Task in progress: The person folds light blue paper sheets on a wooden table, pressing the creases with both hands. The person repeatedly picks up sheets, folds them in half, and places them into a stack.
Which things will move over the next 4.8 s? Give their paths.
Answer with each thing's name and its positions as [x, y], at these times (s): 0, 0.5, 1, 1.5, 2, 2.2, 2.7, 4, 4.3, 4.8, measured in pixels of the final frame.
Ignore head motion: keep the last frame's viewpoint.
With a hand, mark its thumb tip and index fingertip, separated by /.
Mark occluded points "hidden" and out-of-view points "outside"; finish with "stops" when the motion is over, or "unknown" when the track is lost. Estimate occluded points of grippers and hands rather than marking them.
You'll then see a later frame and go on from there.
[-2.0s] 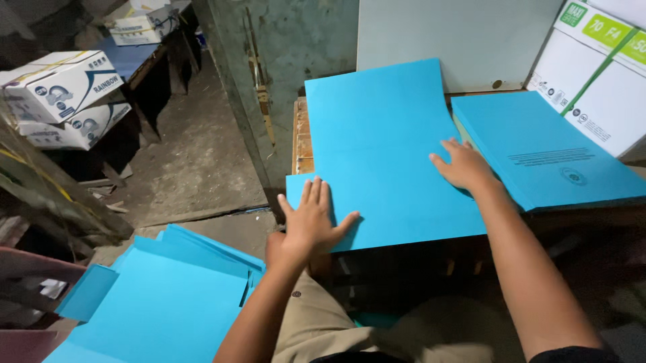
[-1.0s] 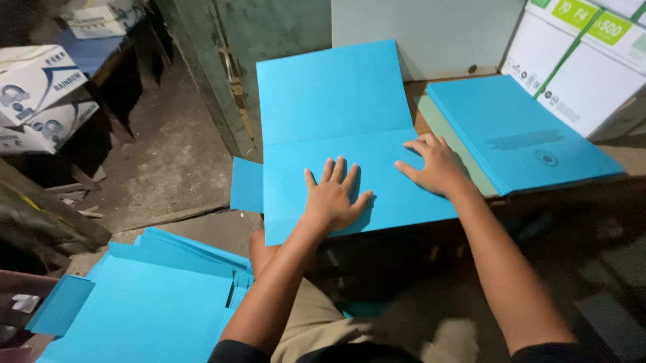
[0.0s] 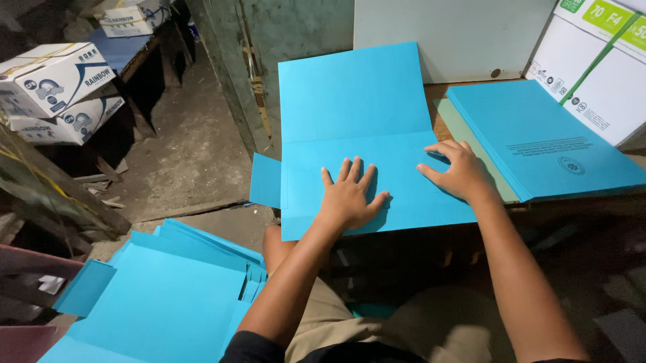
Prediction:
light blue paper folder: [359, 141] [359, 141] [360, 141] [361, 140] [359, 140] [360, 141] [359, 141] [338, 123] stops
left hand: [386, 193]/[373, 167] [386, 193]/[373, 167] [386, 192]/[373, 167] [387, 192]/[372, 165] [387, 193]/[374, 167] [387, 193]/[374, 168] [387, 192]/[372, 165] [367, 199]/[356, 174] [366, 213]/[354, 180] [364, 216]/[360, 184]
right hand: [418, 168]/[425, 154] [420, 167]/[423, 155] [417, 169]/[421, 154] [476, 148]/[467, 139] [462, 169]/[447, 161] [453, 158]/[441, 147] [490, 208]/[461, 190] [457, 192]/[452, 184] [401, 209]/[416, 189] [400, 211]/[396, 189]

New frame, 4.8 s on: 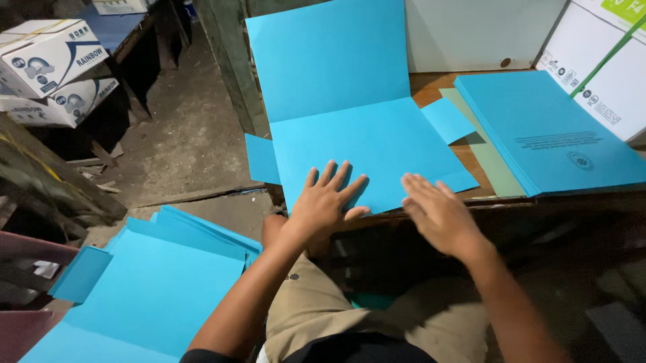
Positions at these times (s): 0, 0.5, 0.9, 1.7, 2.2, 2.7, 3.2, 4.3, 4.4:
light blue paper folder: [341, 113] [340, 114] [338, 117] [353, 124] [375, 171] [355, 228] [292, 253] [111, 354] [117, 346]
left hand: [368, 210]/[365, 176] [402, 214]/[390, 179] [414, 227]/[399, 185] [343, 245]/[360, 221] [413, 309]/[418, 258] [261, 196]/[227, 174] [185, 270]/[185, 258] outside outside
right hand: [405, 205]/[401, 182] [430, 186]/[455, 165] [432, 185]/[454, 165] [458, 218]/[480, 203] [440, 253]/[442, 244] [479, 261]/[472, 248] [429, 224]/[423, 208] [215, 265]/[207, 244] [212, 263]/[206, 242]

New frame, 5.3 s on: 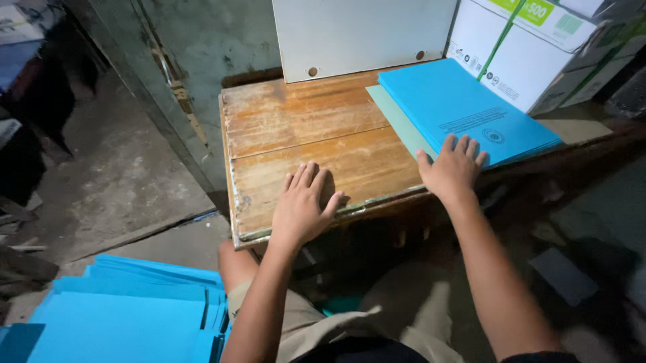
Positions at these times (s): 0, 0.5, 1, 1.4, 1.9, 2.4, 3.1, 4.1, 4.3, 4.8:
light blue paper folder: [462, 109] [332, 156] [313, 163] [316, 169] [319, 169] [290, 142] [298, 155] [305, 156] [303, 155] [299, 153]
left hand: [343, 197]/[327, 172] [338, 201]/[323, 160] [337, 213]/[329, 195] [334, 232]/[330, 203] [311, 188]/[320, 163] [255, 104]/[259, 95] [294, 171]/[275, 147] [295, 171]/[275, 147] [294, 171]/[274, 147] [292, 198]/[294, 182]
right hand: [420, 152]/[453, 139] [408, 186]/[402, 179] [378, 168]/[387, 153] [381, 166]/[400, 141] [386, 165]/[416, 131] [388, 178]/[383, 172] [324, 174]/[323, 159] [408, 135]/[402, 136] [380, 142]/[390, 136] [349, 149]/[371, 129]

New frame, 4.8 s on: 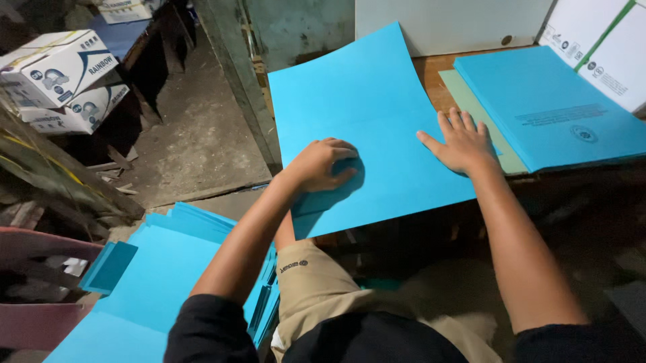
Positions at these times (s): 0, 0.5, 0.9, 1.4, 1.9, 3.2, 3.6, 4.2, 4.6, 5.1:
light blue paper folder: [363, 131] [360, 132] [360, 130] [362, 129] [354, 132] [362, 134] [361, 135] [374, 139] stops
left hand: [352, 172]/[357, 157] [312, 176]/[293, 171] [305, 177]/[282, 171] [354, 213]/[339, 176] [343, 192]/[339, 180] [350, 259]/[348, 179] [340, 252]/[349, 180] [362, 191]/[356, 154] [323, 145]/[301, 128] [301, 123]/[307, 109]
right hand: [416, 131]/[442, 115] [415, 138]/[443, 117] [417, 138]/[442, 112] [417, 140]/[440, 119] [392, 211]/[413, 211] [381, 246]/[381, 177] [389, 244]/[398, 176] [406, 194]/[423, 154] [432, 190]/[454, 156] [430, 188]/[447, 158]

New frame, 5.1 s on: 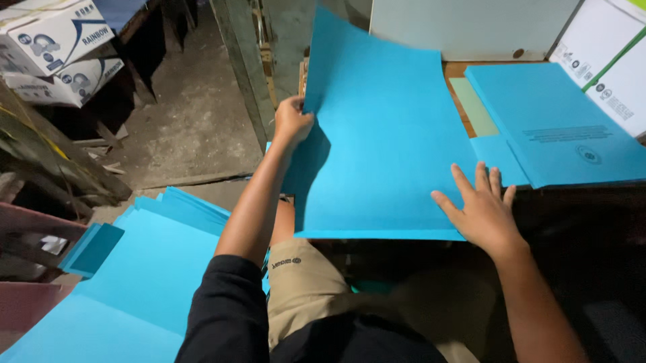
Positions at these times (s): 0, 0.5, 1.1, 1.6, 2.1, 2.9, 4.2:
light blue paper folder: [382, 136] [396, 85] [383, 89] [382, 89] [382, 91] [379, 96] [376, 221]
left hand: [308, 116]/[314, 102] [313, 66]/[307, 46] [379, 168]/[369, 141] [377, 170]/[368, 142] [456, 177]/[436, 143] [373, 200]/[344, 159] [289, 140]/[262, 137]
right hand: [437, 195]/[455, 165] [416, 164]/[435, 137] [402, 161]/[424, 138] [430, 154]/[448, 135] [448, 175]/[453, 133] [442, 156]/[458, 141] [506, 239]/[532, 203]

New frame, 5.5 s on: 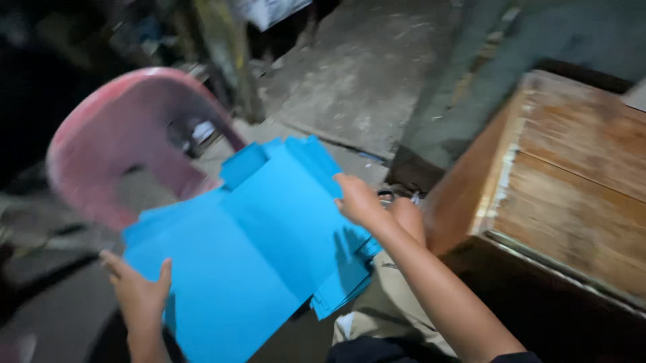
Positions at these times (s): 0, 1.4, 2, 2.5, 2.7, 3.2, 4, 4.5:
light blue paper folder: [247, 247] [309, 221] stops
light blue paper folder: hidden outside outside outside outside outside [605, 167] [595, 164]
left hand: [169, 262]/[101, 253] [613, 250]/outside [594, 245]/[596, 236] outside outside [589, 165]/[615, 128] [591, 189]/[571, 152] [586, 187]/[567, 151]
right hand: [336, 201]/[335, 179] outside outside outside outside outside outside outside

